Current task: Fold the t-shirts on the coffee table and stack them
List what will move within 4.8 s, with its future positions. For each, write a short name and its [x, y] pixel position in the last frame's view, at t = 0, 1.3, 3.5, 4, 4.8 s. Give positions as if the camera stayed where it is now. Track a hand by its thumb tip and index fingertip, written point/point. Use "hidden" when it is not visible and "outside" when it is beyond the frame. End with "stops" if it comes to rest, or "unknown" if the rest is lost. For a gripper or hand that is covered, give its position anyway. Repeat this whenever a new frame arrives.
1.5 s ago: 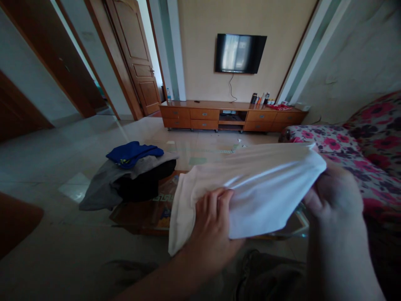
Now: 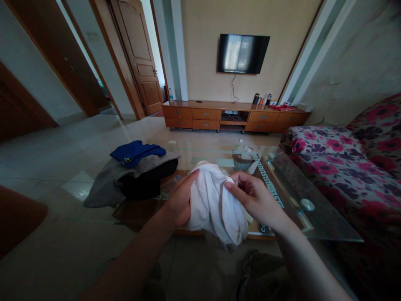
white t-shirt with dark print: [214, 202] [218, 212] [180, 205] [195, 236] outside
left hand: [202, 171]/[210, 171] [215, 184]/[219, 182] unknown
right hand: [228, 185]/[229, 190] [228, 186]/[219, 184] [221, 185]/[222, 192] [274, 209]/[256, 197] [377, 218]/[361, 204]

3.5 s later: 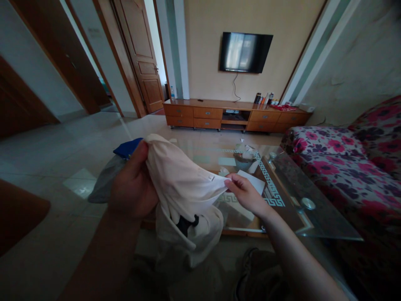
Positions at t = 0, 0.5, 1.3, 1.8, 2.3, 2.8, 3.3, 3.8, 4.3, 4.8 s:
white t-shirt with dark print: [185, 201] [204, 219] [226, 261] [236, 237] [236, 222] [273, 221] [240, 186] [234, 193] stops
right hand: [225, 182]/[225, 189] [278, 204]/[260, 194] [380, 213]/[364, 200] [363, 163]/[357, 170] unknown

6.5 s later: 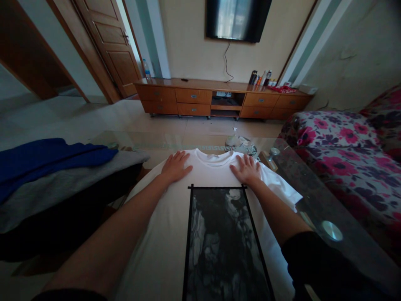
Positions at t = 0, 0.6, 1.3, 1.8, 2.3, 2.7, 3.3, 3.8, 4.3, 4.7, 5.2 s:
white t-shirt with dark print: [221, 230] [223, 233] [220, 230] [223, 233] [225, 236] [225, 236] [236, 245] stops
left hand: [191, 167]/[189, 156] [197, 174]/[195, 164] [188, 164]/[184, 156] [170, 174]/[171, 162] [133, 208]/[119, 201] [130, 204]/[125, 206] [138, 201]/[134, 201] [142, 208]/[140, 203] [126, 211]/[123, 206] [137, 219]/[127, 219] [128, 215]/[131, 215]
right hand: [232, 166]/[239, 157] [218, 162]/[220, 156] [211, 159]/[214, 152] [239, 163]/[243, 154] [294, 201]/[310, 203] [302, 196]/[302, 197] [317, 204]/[312, 198] [254, 202]/[256, 188] stops

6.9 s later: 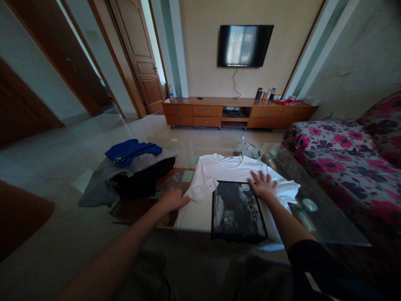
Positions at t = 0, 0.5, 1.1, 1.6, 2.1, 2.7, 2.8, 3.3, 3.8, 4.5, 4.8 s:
white t-shirt with dark print: [237, 204] [236, 203] [226, 201] [223, 203] stops
left hand: [186, 200]/[180, 201] [181, 194]/[181, 189] [192, 191]/[194, 180] [198, 187]/[200, 178] [204, 190]/[205, 177] stops
right hand: [249, 179]/[253, 172] [249, 178]/[252, 172] [240, 178]/[244, 171] [260, 177]/[264, 171] unknown

